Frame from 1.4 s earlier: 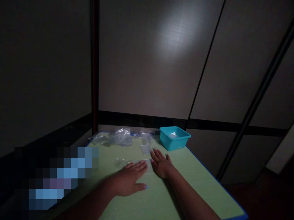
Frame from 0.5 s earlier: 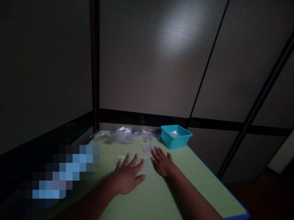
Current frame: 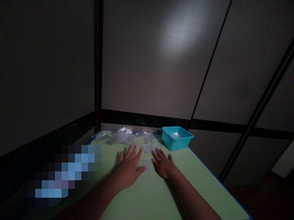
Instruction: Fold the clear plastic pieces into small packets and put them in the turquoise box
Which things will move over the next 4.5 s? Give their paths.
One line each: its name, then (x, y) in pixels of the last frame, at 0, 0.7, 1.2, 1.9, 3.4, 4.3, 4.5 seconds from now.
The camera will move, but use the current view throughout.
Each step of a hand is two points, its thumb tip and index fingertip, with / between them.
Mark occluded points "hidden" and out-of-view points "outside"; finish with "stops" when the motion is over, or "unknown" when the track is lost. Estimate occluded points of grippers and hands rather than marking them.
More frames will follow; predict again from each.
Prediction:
left hand: (145, 167)/(143, 149) (146, 178)/(148, 162) (144, 169)/(142, 154) (140, 173)/(144, 162) (140, 169)/(143, 159) (145, 176)/(150, 165) (146, 179)/(151, 172)

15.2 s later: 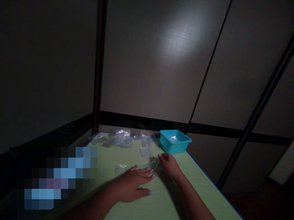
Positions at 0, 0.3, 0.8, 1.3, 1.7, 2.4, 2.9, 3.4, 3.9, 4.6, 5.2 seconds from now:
left hand: (150, 196)/(157, 177) (149, 192)/(156, 175) (148, 186)/(151, 179) (148, 191)/(154, 179) (149, 192)/(156, 179) (150, 193)/(155, 179) (150, 193)/(157, 179) (150, 193)/(155, 180) (150, 194)/(156, 180) (149, 194)/(156, 177) (151, 195)/(155, 181)
right hand: (158, 154)/(162, 163) (159, 155)/(161, 163) (159, 154)/(162, 163) (158, 153)/(161, 162) (156, 153)/(160, 161) (156, 153)/(159, 161) (153, 154)/(155, 160) (156, 153)/(152, 159) (152, 170)/(150, 156) (154, 163)/(150, 166) unknown

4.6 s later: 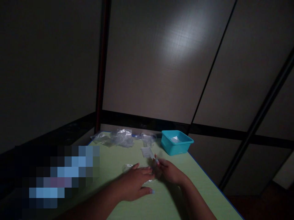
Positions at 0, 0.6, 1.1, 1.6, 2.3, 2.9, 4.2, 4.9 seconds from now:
clear plastic strip: (148, 172) (147, 170) (143, 170) stops

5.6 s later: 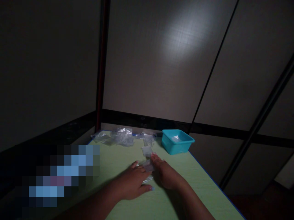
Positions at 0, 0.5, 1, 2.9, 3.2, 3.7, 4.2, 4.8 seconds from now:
clear plastic strip: (146, 169) (146, 169) (145, 169) (155, 169) (156, 170) (156, 169) (155, 168) (155, 165)
left hand: (152, 191)/(156, 174) (151, 191)/(155, 174) (151, 190)/(154, 177) (147, 183)/(153, 174) (147, 185)/(154, 175) (147, 186)/(154, 175) (147, 186)/(154, 176) (148, 183)/(156, 174)
right hand: (159, 175)/(151, 155) (158, 175)/(150, 156) (155, 173)/(148, 157) (159, 169)/(159, 158) (159, 170)/(159, 158) (159, 166)/(161, 156) (159, 165)/(159, 154) (157, 163)/(156, 152)

